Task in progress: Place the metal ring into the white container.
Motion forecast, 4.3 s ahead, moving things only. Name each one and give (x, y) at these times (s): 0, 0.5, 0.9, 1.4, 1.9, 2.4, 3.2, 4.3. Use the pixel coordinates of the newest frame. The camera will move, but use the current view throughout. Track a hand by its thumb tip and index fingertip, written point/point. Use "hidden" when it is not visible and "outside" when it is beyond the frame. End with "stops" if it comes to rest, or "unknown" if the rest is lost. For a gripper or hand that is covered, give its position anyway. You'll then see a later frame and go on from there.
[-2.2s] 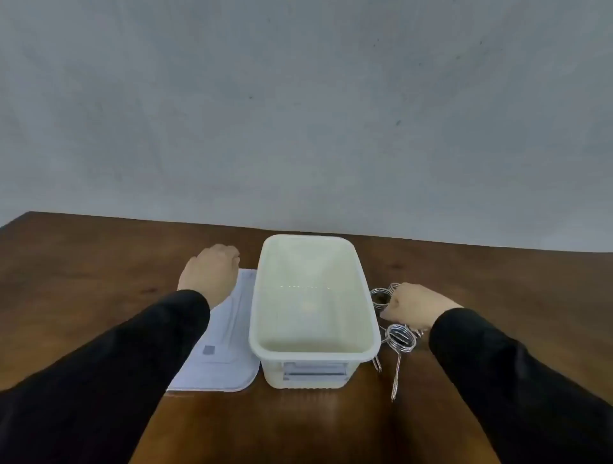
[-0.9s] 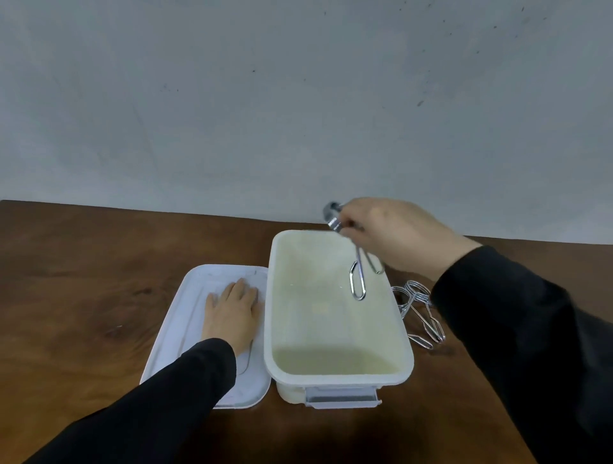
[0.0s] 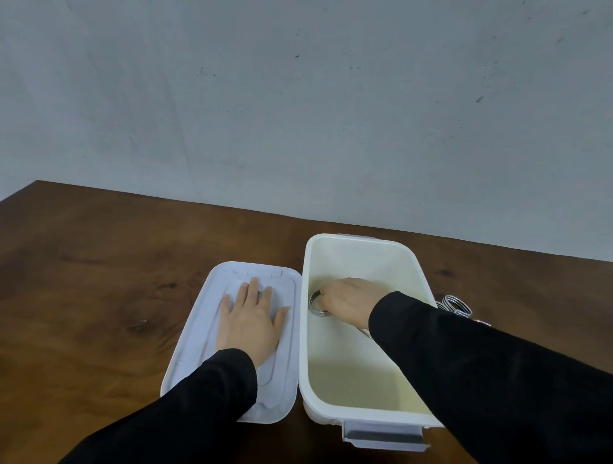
metal spring ring clip: (322, 305) (340, 308) stops
metal spring ring clip: (458, 308) (458, 308) (455, 311) (448, 303) (449, 203) (330, 295) (338, 300) (338, 300)
metal spring ring clip: (452, 325) (452, 325) (452, 325) (452, 325) (452, 325) hidden hidden (461, 288)
right hand: (332, 302)/(338, 304) (437, 218)/(441, 234) (448, 306)/(453, 316) (444, 303)/(449, 313) (436, 204)/(434, 208) (335, 296)/(343, 301) (339, 252)/(349, 261) (451, 290)/(451, 289)

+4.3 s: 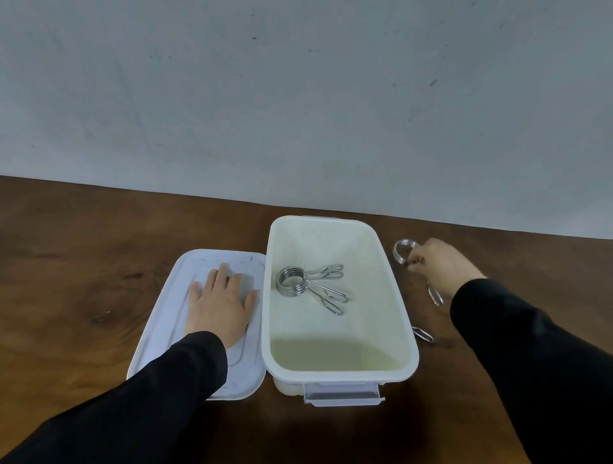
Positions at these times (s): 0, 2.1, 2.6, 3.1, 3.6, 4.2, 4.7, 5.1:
metal spring ring clip: (420, 262) (309, 350) stops
metal spring ring clip: (418, 332) hidden hidden (321, 300) (293, 344) (299, 350) stops

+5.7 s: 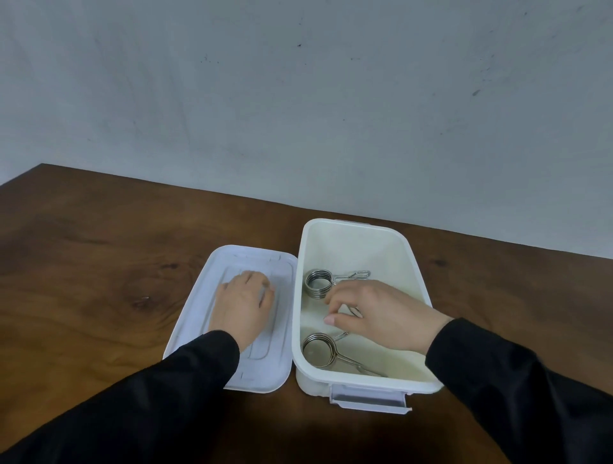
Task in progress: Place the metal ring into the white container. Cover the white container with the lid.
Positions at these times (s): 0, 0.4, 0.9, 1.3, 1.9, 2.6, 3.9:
pale lavender plastic lid: (238, 313) (238, 313) (272, 214) (357, 237) (349, 291) (349, 295) (377, 275)
white plastic container: (364, 312) (364, 312) (364, 312) (364, 312) (364, 312) (363, 326) (389, 315)
left hand: (269, 287)/(267, 288) (265, 404)/(257, 410) (151, 331)/(179, 299) (295, 268)/(266, 229) (314, 309)/(293, 279) (310, 305)/(295, 274) (328, 266)/(324, 247)
right hand: (326, 317)/(332, 322) (323, 331)/(325, 335) (352, 244)/(353, 212) (418, 184)/(413, 177) (388, 225)/(376, 217) (399, 235)/(399, 238) (463, 289)/(461, 266)

